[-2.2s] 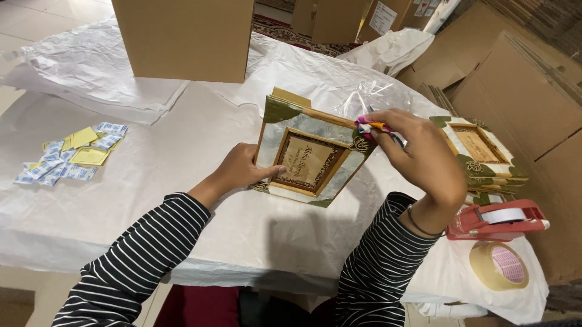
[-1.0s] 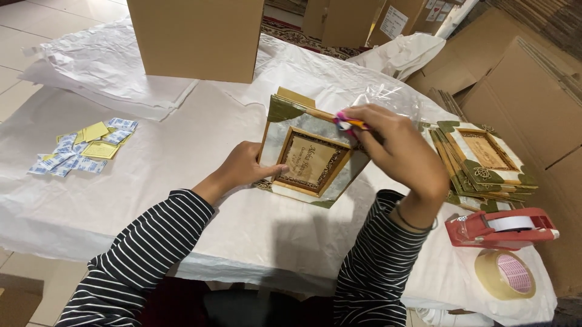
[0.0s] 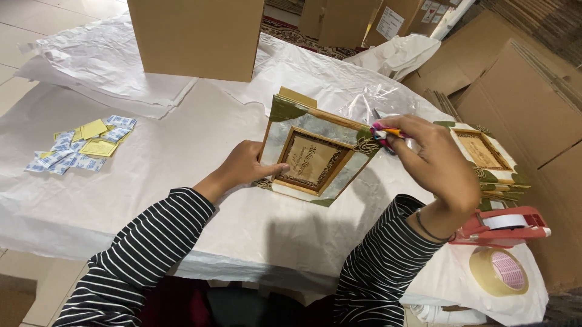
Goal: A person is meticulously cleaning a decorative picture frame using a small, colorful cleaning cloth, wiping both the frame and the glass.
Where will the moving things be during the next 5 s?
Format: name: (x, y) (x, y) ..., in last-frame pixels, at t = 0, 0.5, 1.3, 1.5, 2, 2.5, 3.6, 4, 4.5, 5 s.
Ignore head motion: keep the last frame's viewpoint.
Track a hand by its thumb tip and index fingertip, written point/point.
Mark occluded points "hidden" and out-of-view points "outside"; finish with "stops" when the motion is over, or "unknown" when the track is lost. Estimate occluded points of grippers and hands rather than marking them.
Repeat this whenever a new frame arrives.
small multicolored cleaning cloth: (386, 133) (303, 108) (352, 125) (373, 131) (375, 129) (299, 106) (380, 131) (379, 129) (359, 124) (296, 109)
left hand: (287, 168)/(283, 158) (291, 168)/(275, 168) (290, 169)/(275, 167) (290, 170)/(275, 168) (291, 169)/(274, 169) (291, 167)/(275, 167) (288, 169)/(273, 170) (290, 168)/(274, 170) (288, 167)/(273, 168) (286, 167)/(271, 167)
right hand: (394, 138)/(375, 124) (309, 118)/(290, 100) (357, 132)/(340, 119) (378, 135)/(365, 123) (379, 134)/(367, 121) (303, 116)/(286, 97) (383, 135)/(369, 122) (381, 134)/(369, 123) (362, 131)/(347, 120) (300, 118)/(284, 100)

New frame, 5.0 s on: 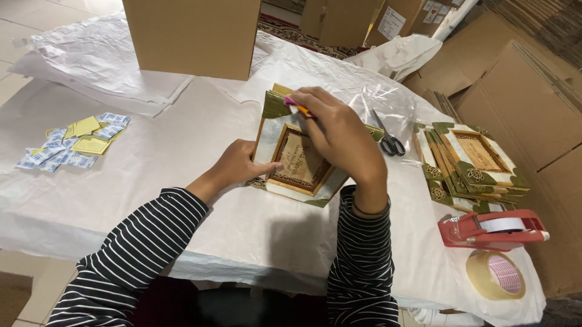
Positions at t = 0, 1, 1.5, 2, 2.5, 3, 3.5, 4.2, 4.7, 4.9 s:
small multicolored cleaning cloth: (297, 107) (335, 121) (381, 135) (354, 122) (310, 104) (311, 109) (343, 120) (387, 121) (370, 119) (374, 117)
right hand: (301, 117)/(285, 98) (341, 130)/(323, 113) (383, 141)/(367, 127) (353, 132)/(342, 118) (307, 113)/(302, 98) (307, 116)/(303, 104) (339, 128)/(334, 113) (382, 127)/(378, 113) (364, 125)/(357, 112) (369, 123)/(364, 111)

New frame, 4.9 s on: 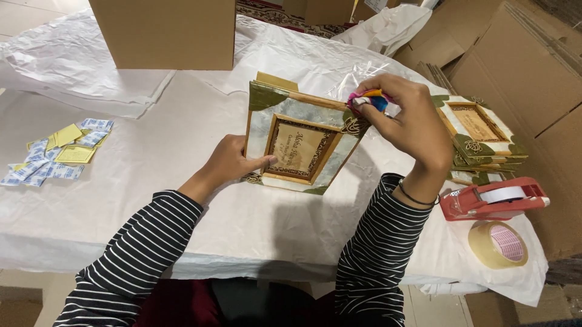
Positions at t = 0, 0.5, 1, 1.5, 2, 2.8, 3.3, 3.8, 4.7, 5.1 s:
small multicolored cleaning cloth: (367, 100) (359, 105) (367, 92) (366, 107) (368, 108) (378, 103) (336, 101) (303, 98) (306, 100) (310, 103)
right hand: (362, 107)/(356, 94) (348, 115)/(340, 100) (353, 99)/(350, 85) (359, 112)/(351, 102) (361, 113)/(354, 98) (365, 108)/(356, 95) (327, 107)/(318, 94) (293, 103)/(284, 90) (299, 104)/(283, 92) (302, 107)/(286, 95)

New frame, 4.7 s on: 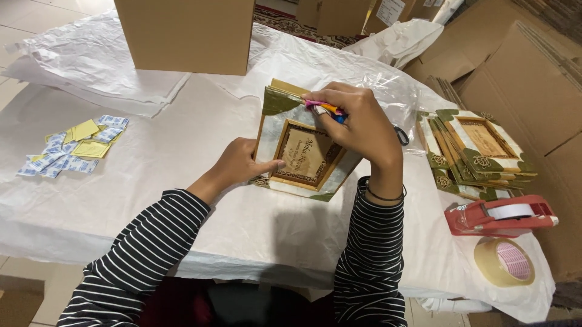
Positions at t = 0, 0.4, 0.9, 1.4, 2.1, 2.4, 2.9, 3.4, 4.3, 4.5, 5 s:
small multicolored cleaning cloth: (325, 109) (329, 112) (328, 115) (326, 113) (325, 111) (325, 111) (321, 114) (329, 115) (372, 103) (354, 111) (338, 127)
left hand: (287, 164)/(269, 164) (289, 164)/(273, 165) (289, 165)/(273, 165) (290, 166)/(273, 165) (285, 166)/(267, 164) (284, 166)/(265, 164) (285, 169)/(267, 167) (283, 168)/(267, 165) (281, 174)/(277, 156) stops
right hand: (318, 113)/(304, 101) (321, 116)/(306, 103) (327, 121)/(310, 108) (320, 119)/(308, 106) (315, 114)/(306, 106) (315, 114)/(307, 105) (316, 121)/(306, 109) (324, 119)/(309, 108) (372, 104)/(369, 92) (354, 116)/(341, 106) (320, 146)/(315, 116)

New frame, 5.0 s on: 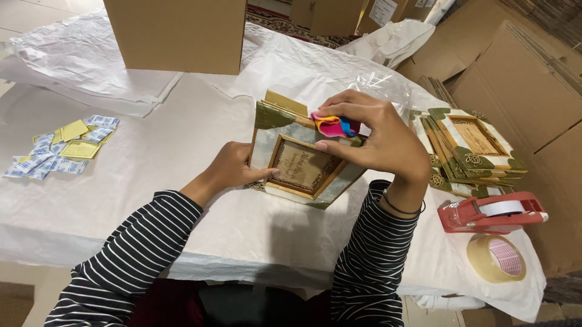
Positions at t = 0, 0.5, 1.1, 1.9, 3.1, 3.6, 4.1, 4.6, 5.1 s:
small multicolored cleaning cloth: (335, 126) (333, 125) (338, 126) (381, 132) (386, 134) (388, 121) (373, 126) (373, 126) (374, 131)
right hand: (317, 146)/(312, 115) (323, 121)/(315, 117) (329, 135)/(327, 126) (370, 142)/(368, 130) (370, 142)/(367, 129) (377, 120)/(372, 113) (362, 122)/(349, 127) (364, 128)/(364, 116) (363, 129)/(352, 129)

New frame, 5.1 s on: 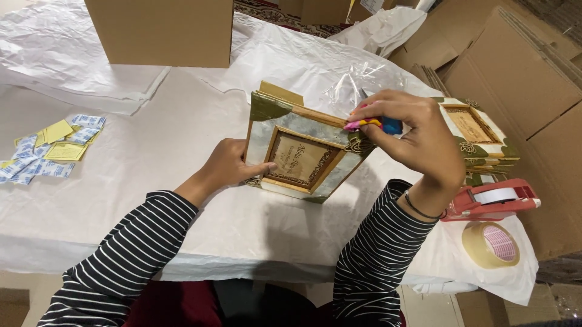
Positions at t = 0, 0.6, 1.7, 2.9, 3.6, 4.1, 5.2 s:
small multicolored cleaning cloth: (373, 124) (361, 119) (314, 111) (367, 122) (264, 99) (281, 107) (369, 128)
left hand: (273, 167)/(269, 154) (272, 167)/(263, 158) (271, 168)/(264, 152) (271, 168)/(269, 152) (272, 168)/(258, 159) (272, 168)/(265, 154) (275, 168)/(271, 154)
right hand: (362, 123)/(350, 123) (345, 120)/(344, 116) (299, 115)/(295, 103) (357, 123)/(348, 113) (270, 100)/(261, 86) (277, 109)/(266, 95) (357, 125)/(344, 127)

